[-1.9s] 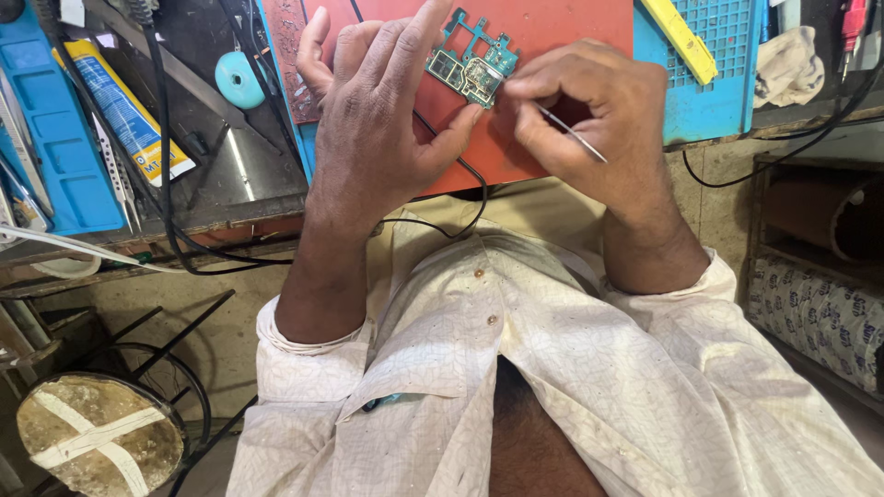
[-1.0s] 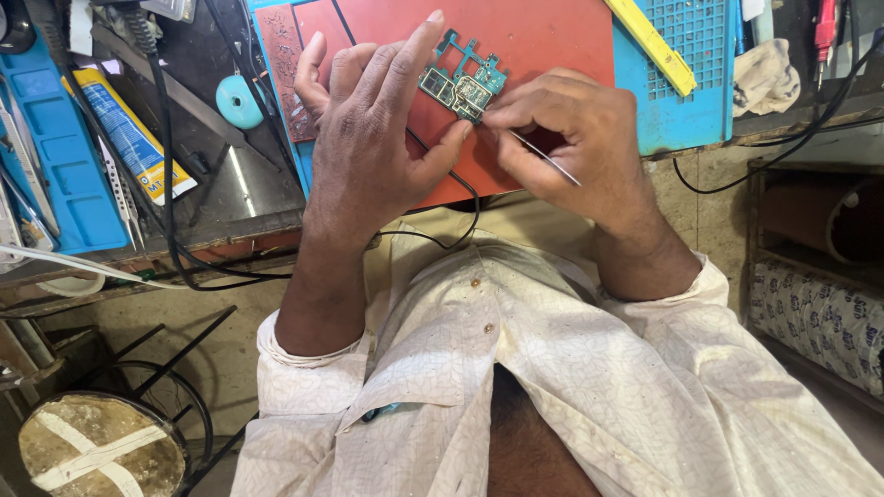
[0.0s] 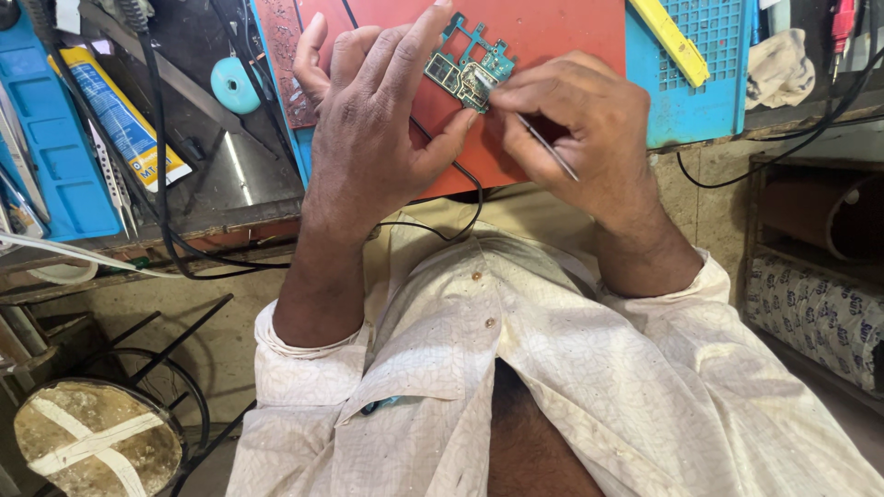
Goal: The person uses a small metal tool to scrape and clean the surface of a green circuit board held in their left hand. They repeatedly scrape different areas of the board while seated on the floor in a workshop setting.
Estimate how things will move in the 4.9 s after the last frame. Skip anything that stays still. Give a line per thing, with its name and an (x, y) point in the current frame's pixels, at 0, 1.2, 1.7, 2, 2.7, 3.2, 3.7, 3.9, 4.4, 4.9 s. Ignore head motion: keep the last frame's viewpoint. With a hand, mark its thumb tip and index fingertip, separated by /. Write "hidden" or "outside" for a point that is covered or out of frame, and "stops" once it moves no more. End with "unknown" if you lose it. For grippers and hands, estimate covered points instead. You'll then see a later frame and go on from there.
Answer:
thin metal scraping tool: (532, 131) (536, 127) (531, 133) (536, 134) (557, 121) (553, 128) stops
right hand: (509, 119)/(503, 101) (510, 115)/(502, 89) (502, 122)/(499, 98) (509, 122)/(500, 101) (514, 104)/(516, 84) (517, 107)/(520, 96) (522, 108)/(518, 99) (518, 111)/(518, 98) (517, 111)/(514, 88) (519, 108)/(515, 99)

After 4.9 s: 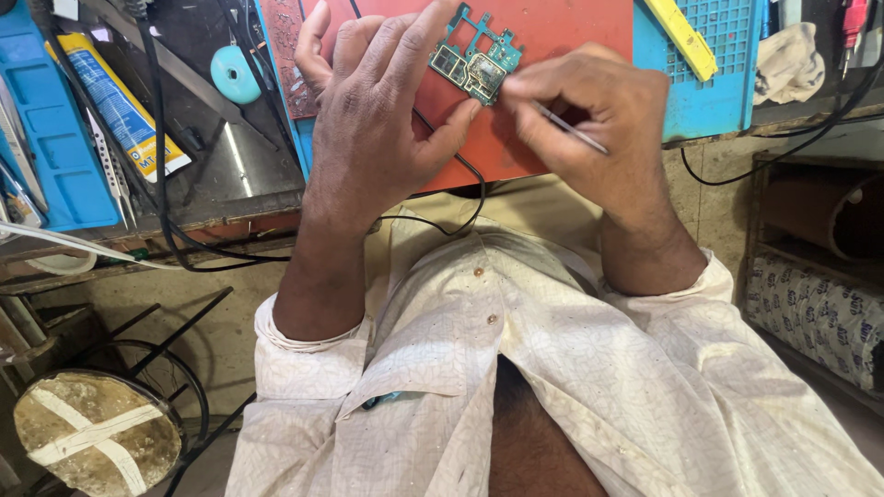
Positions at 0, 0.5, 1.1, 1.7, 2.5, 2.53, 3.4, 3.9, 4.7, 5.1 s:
left hand: (466, 111)/(447, 14) (469, 111)/(457, 52) (470, 114)/(461, 54) (470, 116)/(464, 37) (470, 113)/(458, 49) stops
right hand: (523, 101)/(520, 92) (518, 101)/(517, 91) (517, 108)/(517, 89) (514, 110)/(512, 90) (517, 104)/(518, 91) (517, 105)/(518, 92) (526, 109)/(524, 96) (533, 103)/(531, 92) (533, 107)/(530, 97) (535, 117)/(527, 104)

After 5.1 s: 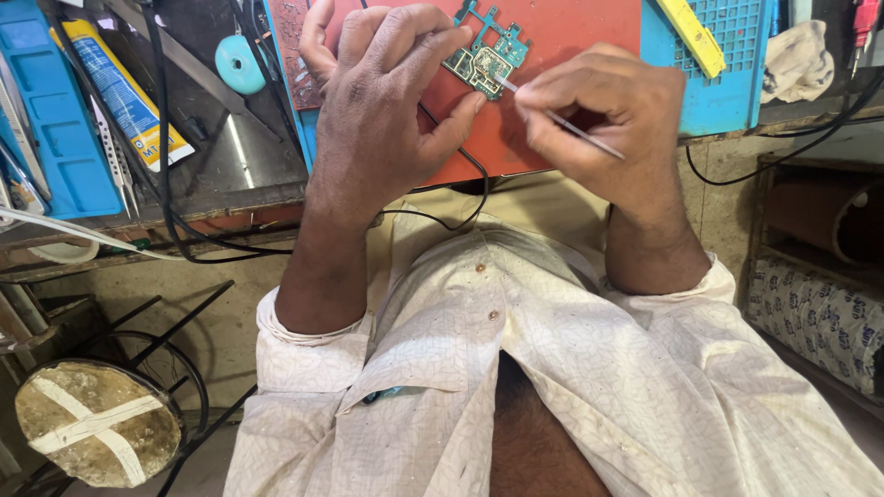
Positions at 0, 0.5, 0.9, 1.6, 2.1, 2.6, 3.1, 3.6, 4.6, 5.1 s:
thin metal scraping tool: (561, 120) (557, 114) (555, 121) (559, 114) (549, 124) (554, 113) (551, 115) (551, 115) (544, 126) (549, 122)
left hand: (473, 106)/(462, 44) (478, 106)/(467, 37) (479, 106)/(468, 37) (473, 108)/(468, 39) (472, 106)/(466, 38) (479, 106)/(468, 38) (477, 104)/(466, 36) (477, 104)/(466, 36) (478, 104)/(461, 42) (477, 103)/(458, 66)
right hand: (540, 113)/(532, 100) (533, 102)/(534, 86) (529, 109)/(527, 93) (534, 101)/(534, 85) (522, 112)/(516, 93) (524, 99)/(524, 79) (522, 99)/(522, 83) (519, 99)/(522, 83) (517, 114)/(511, 92) (518, 109)/(514, 91)

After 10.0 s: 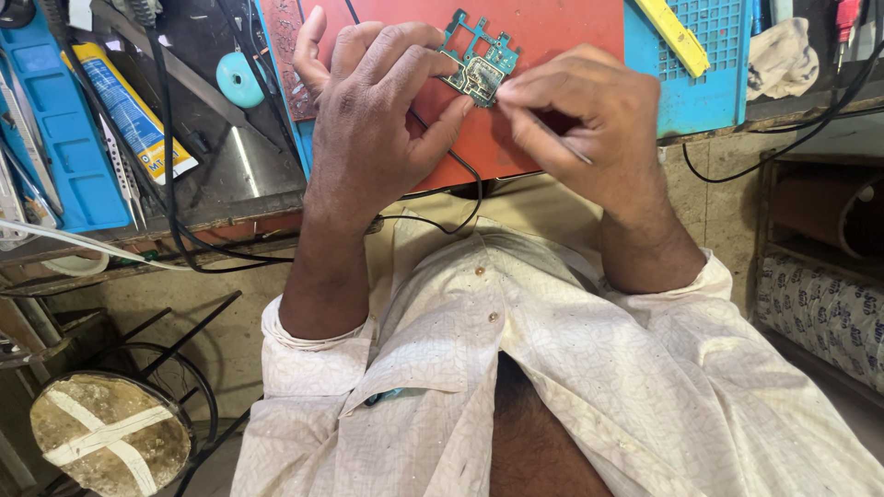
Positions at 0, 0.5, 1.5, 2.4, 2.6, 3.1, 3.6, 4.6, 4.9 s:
thin metal scraping tool: (544, 127) (540, 131) (564, 120) (540, 133) (541, 138) (547, 131) (557, 116) (542, 141) (555, 125)
left hand: (464, 107)/(446, 82) (463, 109)/(445, 83) (452, 110)/(448, 14) (467, 127)/(454, 36) (469, 128)/(452, 35) (471, 125)/(455, 31) (473, 126)/(456, 33) (470, 127)/(456, 34) (488, 138)/(458, 32)

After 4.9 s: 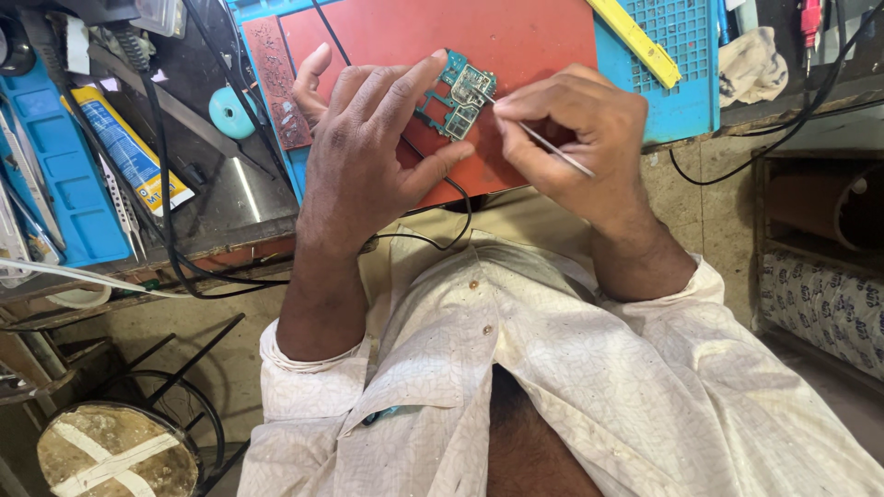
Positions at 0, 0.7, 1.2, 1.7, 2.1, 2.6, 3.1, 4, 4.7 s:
green circuit board: (459, 97) (464, 95) (471, 109) (450, 82) (456, 79) (463, 81) stops
thin metal scraping tool: (539, 138) (550, 134) (551, 128) (528, 127) (524, 137) (526, 133) (522, 145) stops
left hand: (475, 154)/(439, 56) (480, 148)/(416, 26) (449, 153)/(438, 37) (446, 132)/(407, 42) (452, 129)/(415, 62) (439, 114)/(418, 74) (428, 97)/(408, 57) (425, 102)/(393, 17) (424, 101)/(395, 19)
right hand: (507, 118)/(506, 105) (515, 114)/(517, 107) (521, 112)/(521, 105) (502, 110)/(507, 98) (501, 125)/(503, 121) (507, 125)/(503, 115) (496, 126)/(496, 120) (489, 134)/(490, 125) (486, 135)/(484, 123)

